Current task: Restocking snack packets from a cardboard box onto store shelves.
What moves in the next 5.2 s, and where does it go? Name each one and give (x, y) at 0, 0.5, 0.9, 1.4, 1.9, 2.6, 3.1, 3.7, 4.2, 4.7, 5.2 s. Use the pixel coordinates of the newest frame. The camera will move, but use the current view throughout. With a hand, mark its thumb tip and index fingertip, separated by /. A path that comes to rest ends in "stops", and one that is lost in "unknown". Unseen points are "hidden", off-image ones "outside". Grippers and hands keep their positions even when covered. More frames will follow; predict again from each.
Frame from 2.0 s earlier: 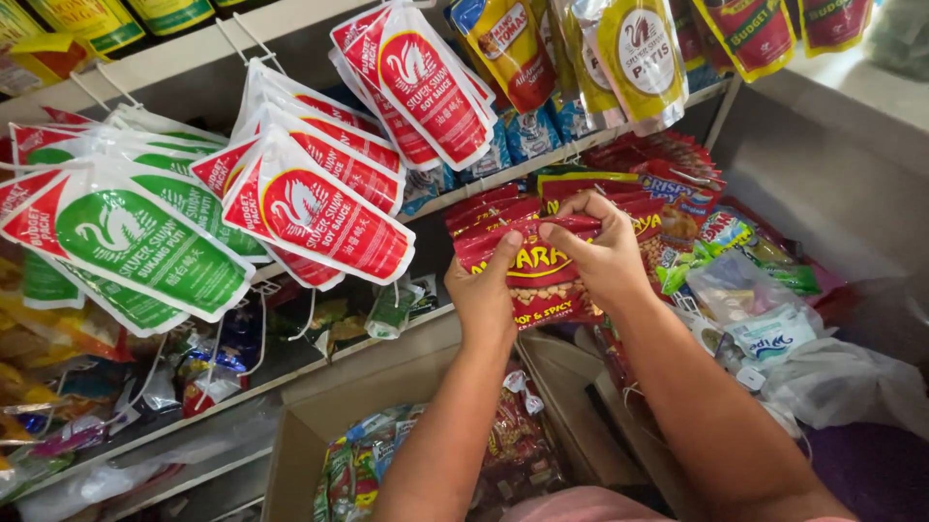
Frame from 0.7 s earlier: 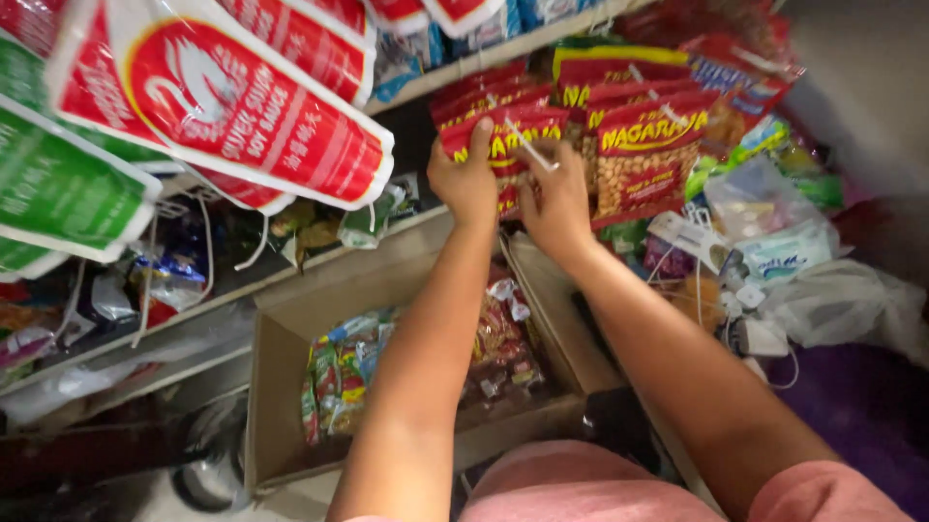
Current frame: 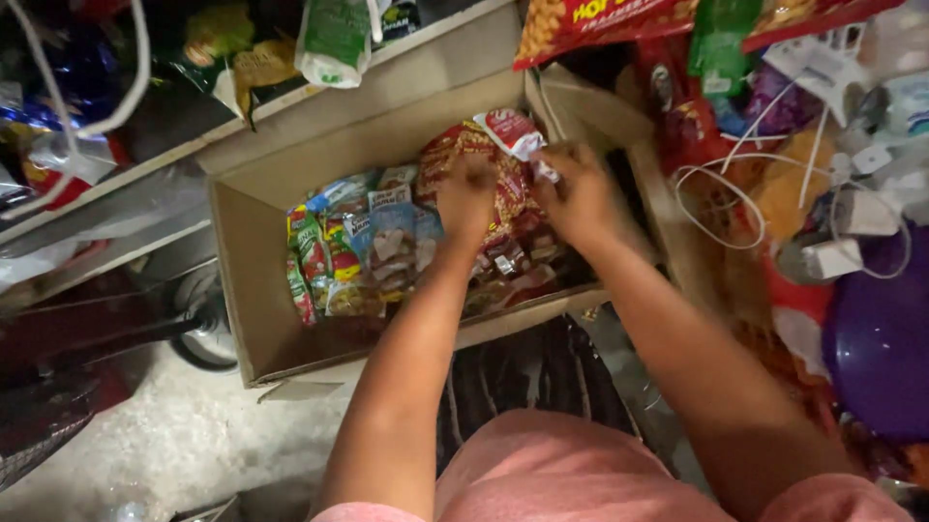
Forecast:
red Nagaraya snack packet: (476, 171) (471, 177) (476, 189) (507, 210) (840, 346) outside outside outside hidden hidden hidden
left hand: (487, 167)/(482, 163) (481, 217)/(454, 216) (484, 226)/(483, 227) (486, 229)/(484, 218) (801, 83)/(787, 41) outside outside outside (476, 210)/(470, 202) (483, 235)/(481, 226) (478, 232)/(474, 234)
right hand: (545, 176)/(535, 149) (516, 238)/(515, 223) (534, 234)/(531, 221) (512, 238)/(520, 189) (804, 95)/(856, 66) outside outside outside (535, 203)/(530, 187) (511, 244)/(505, 232) (508, 259)/(513, 253)

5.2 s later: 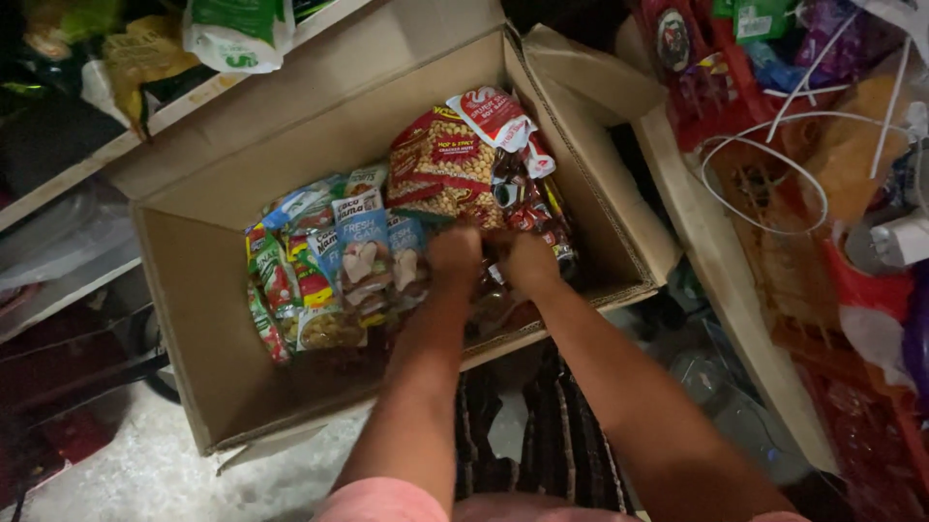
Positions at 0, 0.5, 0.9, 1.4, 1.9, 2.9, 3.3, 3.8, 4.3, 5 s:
red Nagaraya snack packet: (444, 174) (478, 296) (512, 347) outside hidden hidden outside outside stops
red Nagaraya snack packet: hidden (448, 163) (448, 163) (448, 163) (448, 163) (448, 163) (448, 163) (448, 163) (448, 163) (483, 180)
left hand: (469, 235)/(465, 237) (483, 304)/(481, 302) (488, 374)/(491, 368) (553, 430)/(436, 274) unknown
right hand: (505, 266)/(510, 258) (521, 237)/(501, 245) (542, 246)/(531, 225) (747, 330)/(680, 279) unknown

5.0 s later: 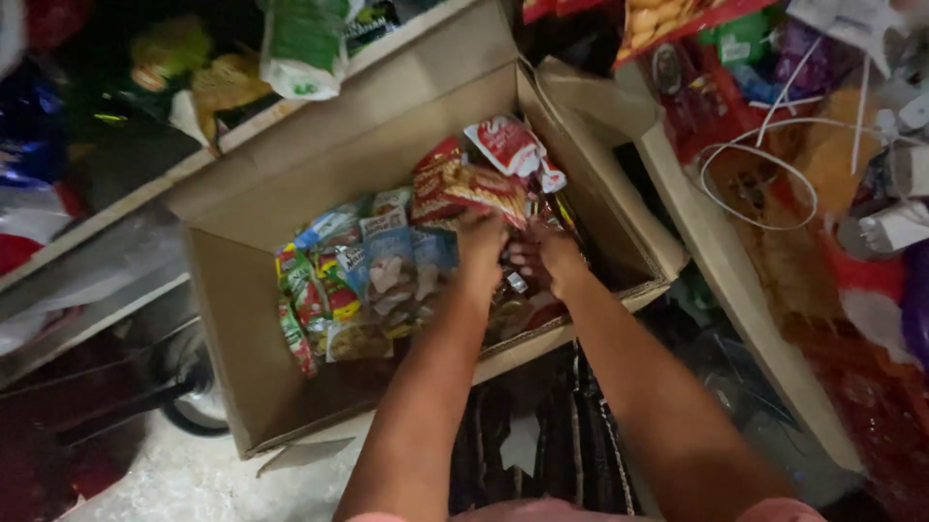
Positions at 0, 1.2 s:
red Nagaraya snack packet: (483, 191) outside

